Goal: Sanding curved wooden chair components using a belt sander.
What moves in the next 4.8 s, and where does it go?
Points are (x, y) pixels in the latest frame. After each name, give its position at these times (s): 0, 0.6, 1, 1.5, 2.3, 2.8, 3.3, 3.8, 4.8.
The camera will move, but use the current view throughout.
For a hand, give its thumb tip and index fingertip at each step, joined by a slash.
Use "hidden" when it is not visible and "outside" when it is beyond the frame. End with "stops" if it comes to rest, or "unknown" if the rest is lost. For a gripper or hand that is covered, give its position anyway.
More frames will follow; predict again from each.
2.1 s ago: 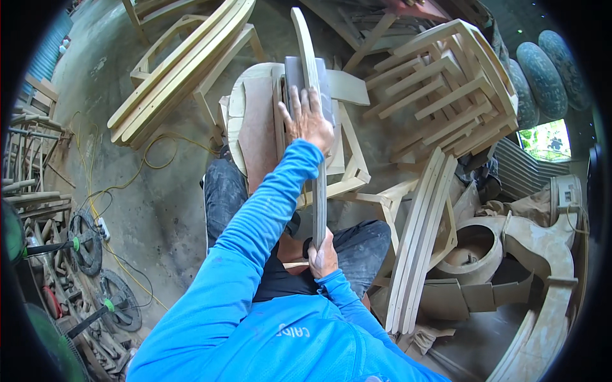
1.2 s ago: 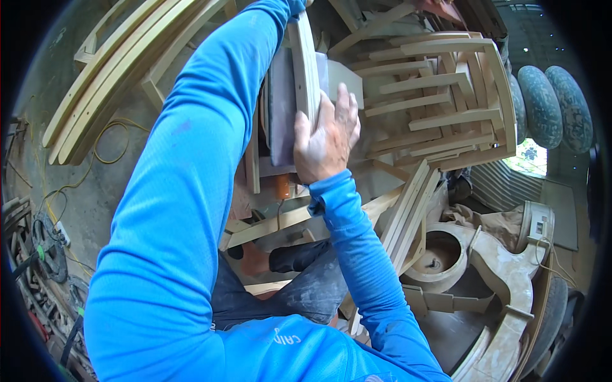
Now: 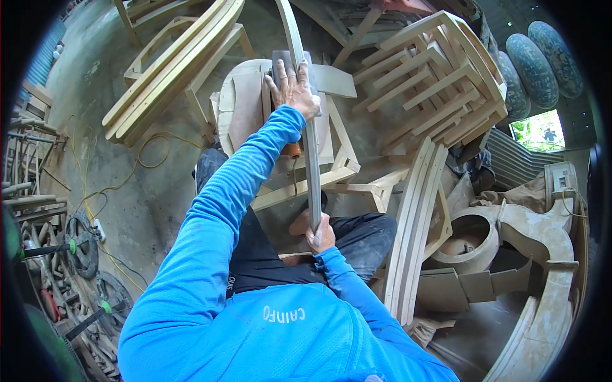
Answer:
curved wooden chair slat: (307, 115) (303, 120) (306, 100) (374, 98) (354, 100) (346, 104) (365, 123) (348, 95) (348, 93)
sander on wooden stand: (275, 119) (275, 119) (275, 119) (269, 123) (274, 120) (264, 118) (282, 135) stops
left hand: (311, 96)/(300, 61) (308, 87)/(297, 58) (279, 41)/(259, 29) (234, 144)/(231, 148) (228, 141)/(213, 143) (234, 146)/(226, 148) (245, 160)/(221, 152) (241, 142)/(218, 140) (241, 140)/(218, 142)
right hand: (308, 225)/(318, 210) (312, 228)/(320, 214) (306, 190)/(314, 177) (363, 166)/(366, 164) (330, 141)/(331, 138) (336, 144)/(337, 141) (349, 158)/(351, 154) (338, 144)/(343, 137) (342, 148)/(343, 142)

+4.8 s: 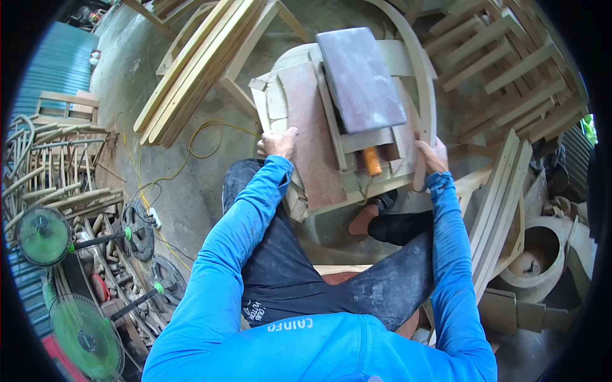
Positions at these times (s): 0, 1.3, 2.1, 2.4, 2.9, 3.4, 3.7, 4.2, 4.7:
curved wooden chair slat: (421, 72) (446, 103) (401, 160) (381, 96) (356, 59) (392, 146) (381, 113) (376, 56) (358, 14)
left hand: (294, 132)/(269, 134) (296, 142)/(270, 132) (411, 141)/(395, 86) (381, 61)/(361, 25) (345, 11)/outside (402, 135)/(384, 82) (374, 60)/(351, 26) (326, 4)/outside outside
right hand: (417, 142)/(418, 134) (429, 182)/(430, 171) (393, 287)/(408, 273) (387, 228)/(406, 206) (383, 164)/(399, 135) (389, 299)/(404, 284) (393, 251)/(408, 227) (370, 121)/(379, 88) (345, 31)/(356, 15)

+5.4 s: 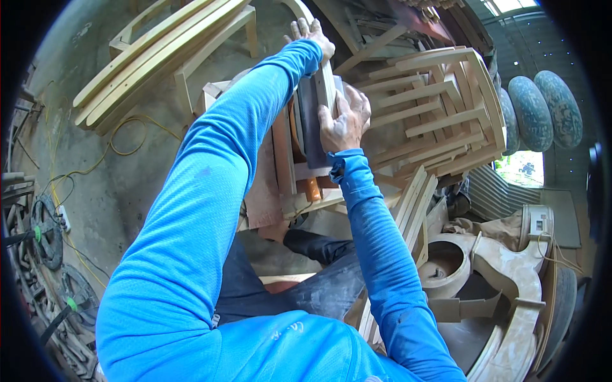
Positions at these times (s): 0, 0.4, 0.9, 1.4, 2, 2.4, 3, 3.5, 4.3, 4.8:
curved wooden chair slat: (322, 67) (330, 112) (328, 156) (321, 118) (349, 199) (361, 226) (340, 124) (343, 128) (348, 124) (332, 110)
left hand: (329, 47)/(312, 20) (338, 102)/(329, 65) (336, 130)/(327, 88) (316, 41)/(309, 21) (362, 170)/(357, 128) (380, 212)/(378, 160) (337, 61)/(330, 38) (346, 105)/(340, 70) (349, 212)/(350, 171) (344, 223)/(363, 188)
right hand: (324, 111)/(339, 93) (324, 190)/(342, 168) (310, 269)/(323, 256) (327, 206)/(340, 190) (332, 314)/(348, 303) (339, 356)/(351, 350) (333, 245)/(348, 235) (342, 235)/(355, 219) (375, 234)/(380, 216) (368, 203)/(371, 186)

